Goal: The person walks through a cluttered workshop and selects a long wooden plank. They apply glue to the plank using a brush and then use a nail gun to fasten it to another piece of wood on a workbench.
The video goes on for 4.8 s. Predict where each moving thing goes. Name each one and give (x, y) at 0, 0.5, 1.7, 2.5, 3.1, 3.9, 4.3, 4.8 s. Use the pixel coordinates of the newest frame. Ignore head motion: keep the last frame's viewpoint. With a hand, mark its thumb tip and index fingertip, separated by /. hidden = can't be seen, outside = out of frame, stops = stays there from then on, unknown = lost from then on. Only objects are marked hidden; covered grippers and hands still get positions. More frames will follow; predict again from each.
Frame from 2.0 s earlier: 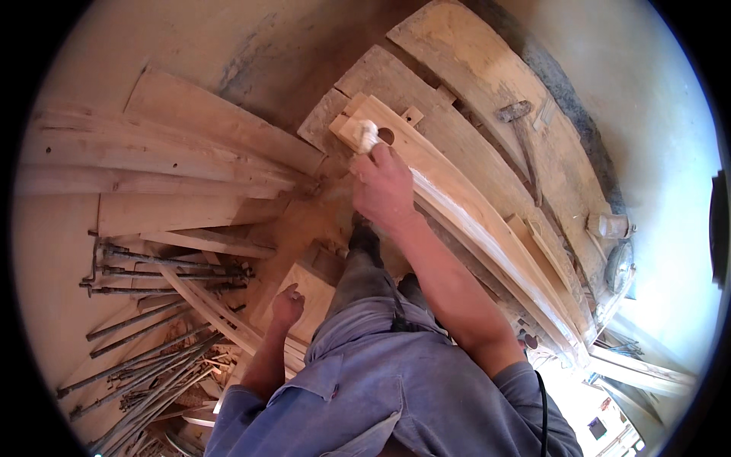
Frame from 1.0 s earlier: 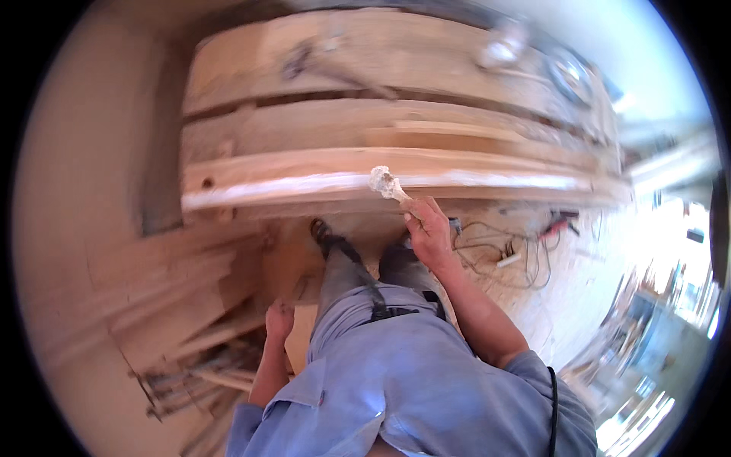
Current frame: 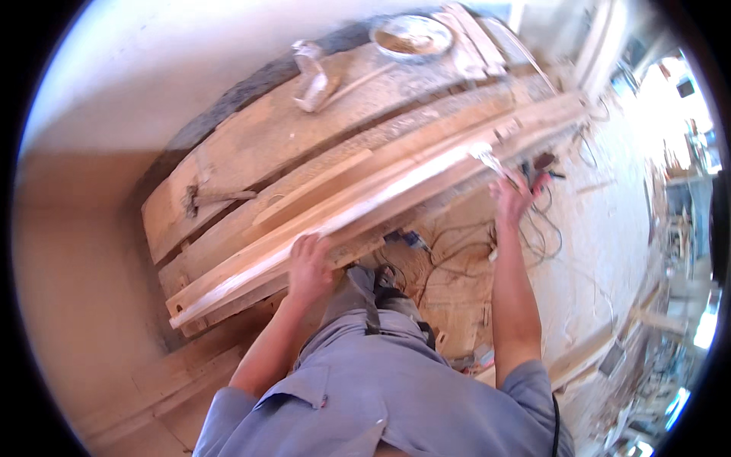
glue brush: (490, 160) (378, 120) (310, 82) (420, 179) (464, 152) (336, 149) hidden hidden
long narrow wooden strip with drilled holes: (331, 225) (329, 234) (245, 250) (320, 203) (320, 203) (320, 203) (320, 203) (331, 217)
left hand: (325, 265)/(325, 243) (321, 243)/(326, 215) (274, 279)/(266, 258) (299, 293)/(291, 270) (311, 300)/(305, 281) (304, 305)/(295, 289) (301, 316)/(291, 301) (286, 311)/(277, 297)
right hand: (500, 176)/(501, 167) (396, 129)/(398, 121) (334, 84)/(322, 89) (436, 191)/(438, 187) (476, 159)/(477, 152) (352, 159)/(350, 149) (356, 124)/(356, 113) (463, 159)/(453, 140)

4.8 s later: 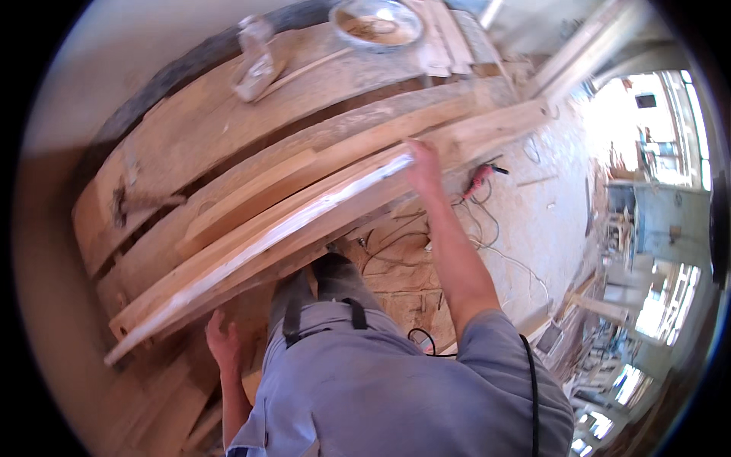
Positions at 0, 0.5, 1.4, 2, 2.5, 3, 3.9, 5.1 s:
long narrow wooden strip with drilled holes: (274, 236) (275, 244) (217, 361) (285, 386) outside outside outside outside
left hand: (232, 327)/(219, 313) (250, 341)/(237, 327) (198, 323)/(205, 316) (231, 303)/(240, 296) (264, 341)/(269, 310) (309, 445)/(296, 427) outside/(342, 453) outside
right hand: (416, 164)/(408, 142) (409, 170)/(405, 150) (510, 228)/(497, 221) (551, 266)/(539, 258) (564, 383)/(583, 347) outside outside outside

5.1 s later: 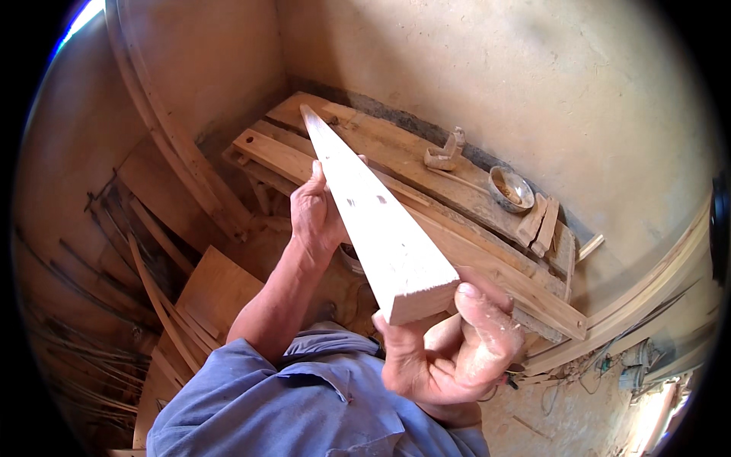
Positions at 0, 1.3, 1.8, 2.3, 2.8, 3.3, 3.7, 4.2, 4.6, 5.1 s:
long narrow wooden strip with drilled holes: (356, 191) (399, 172) (437, 215) (445, 208) (391, 173) (363, 114) (511, 252) (461, 278) (474, 269) (530, 293)
left hand: (319, 161)/(349, 153) (323, 229)/(336, 227) (344, 164)/(360, 165) (359, 148)/(371, 145) (352, 106)/(361, 107) (364, 114)/(361, 102) (406, 240)/(410, 234) (393, 249)/(410, 243) (412, 238)/(431, 232) (458, 236)/(477, 231)
right hand: (370, 312)/(464, 291) (510, 277)/(560, 227) (528, 300)/(545, 276) (542, 291)/(551, 285) (450, 333)/(453, 330) (492, 324)/(497, 320) (534, 303)/(540, 299) (513, 355)/(515, 354) (542, 357)/(544, 357) (579, 342)/(576, 342)

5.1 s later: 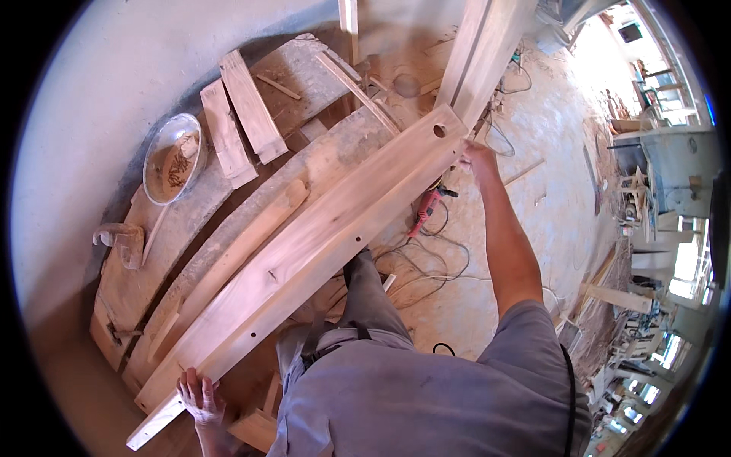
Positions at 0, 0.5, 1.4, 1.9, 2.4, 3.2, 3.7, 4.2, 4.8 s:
long narrow wooden strip with drilled holes: (314, 274) (321, 274) (238, 325) (243, 320) (247, 319) (308, 275) (291, 292) (254, 302) (254, 302)
wooden plank with a stepped block: (217, 268) (217, 268) (217, 268) (217, 268) (217, 268) (236, 273) (250, 248) stops
left hand: (211, 383)/(204, 375) (230, 366)/(221, 350) (242, 331)/(234, 312) (247, 333)/(235, 308) (255, 333)/(237, 307) (238, 269)/(232, 260) (282, 214)/(278, 204) (304, 202)/(304, 189) (255, 254)/(252, 229)
right hand: (465, 144)/(461, 140) (447, 144)/(447, 139) (461, 129)/(460, 118) (464, 132)/(463, 122) (461, 135)/(459, 124) (455, 149)/(454, 135) (457, 143)/(455, 131) (370, 172)/(340, 149) (381, 164)/(353, 146)

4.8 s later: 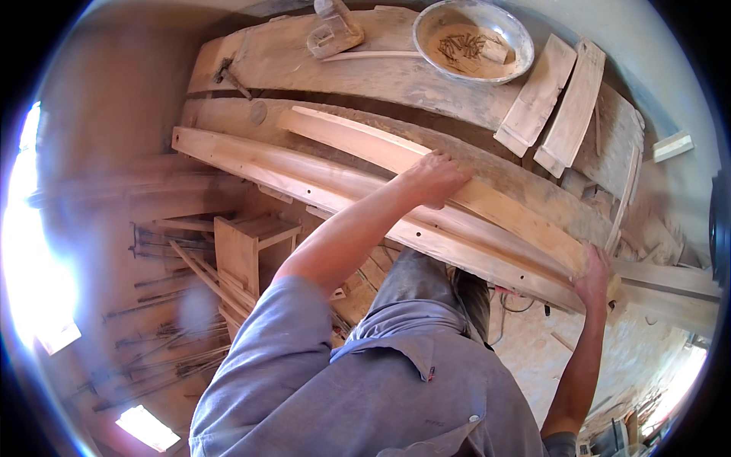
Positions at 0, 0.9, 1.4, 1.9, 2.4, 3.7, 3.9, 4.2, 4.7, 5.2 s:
long narrow wooden strip with drilled holes: (394, 226) (394, 226) (526, 275) (529, 268) (524, 273) (530, 275) (531, 275) (525, 275) (483, 253) (500, 265)
wooden plank with a stepped block: (440, 179) (454, 223) (537, 249) (545, 248) (543, 247) (531, 253) (533, 254) (534, 254) (507, 242) (483, 244)
left hand: (444, 193)/(467, 176) (460, 247)/(472, 210) (537, 283)/(561, 246) (550, 292)/(582, 256) (547, 292)/(578, 261) (561, 306)/(588, 278) (561, 303)/(589, 276) (560, 302)/(588, 275) (558, 297)/(581, 266) (424, 203)/(425, 192)
right hand: (578, 275)/(586, 242) (587, 297)/(600, 274) (594, 321)/(607, 319) (591, 310)/(607, 303) (589, 313)/(608, 301) (595, 320)/(609, 305) stops

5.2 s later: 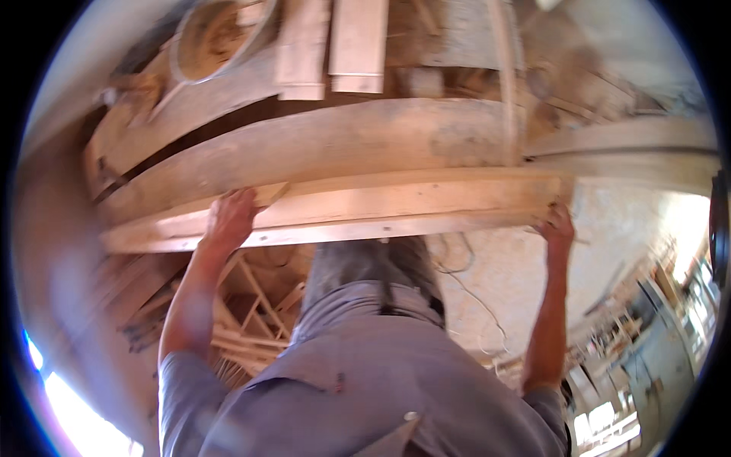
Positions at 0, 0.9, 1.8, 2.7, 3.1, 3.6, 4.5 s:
long narrow wooden strip with drilled holes: (348, 232) (391, 227) (393, 226) (393, 226) (393, 226) (393, 226) hidden
wooden plank with a stepped block: (360, 200) (435, 190) (439, 190) (476, 187) (480, 176) (488, 144) hidden
left hand: (259, 206)/(254, 196) (375, 204)/(362, 181) (462, 236)/(480, 192) (460, 218)/(481, 183) (460, 200)/(481, 164) (471, 168)/(487, 122) (391, 364)/(407, 360)
right hand: (540, 224)/(554, 199) (530, 224)/(537, 208) (531, 224)/(536, 209) (438, 287)/(455, 281) (340, 314)/(350, 307) (309, 326)/(315, 321) (309, 325)/(309, 324)

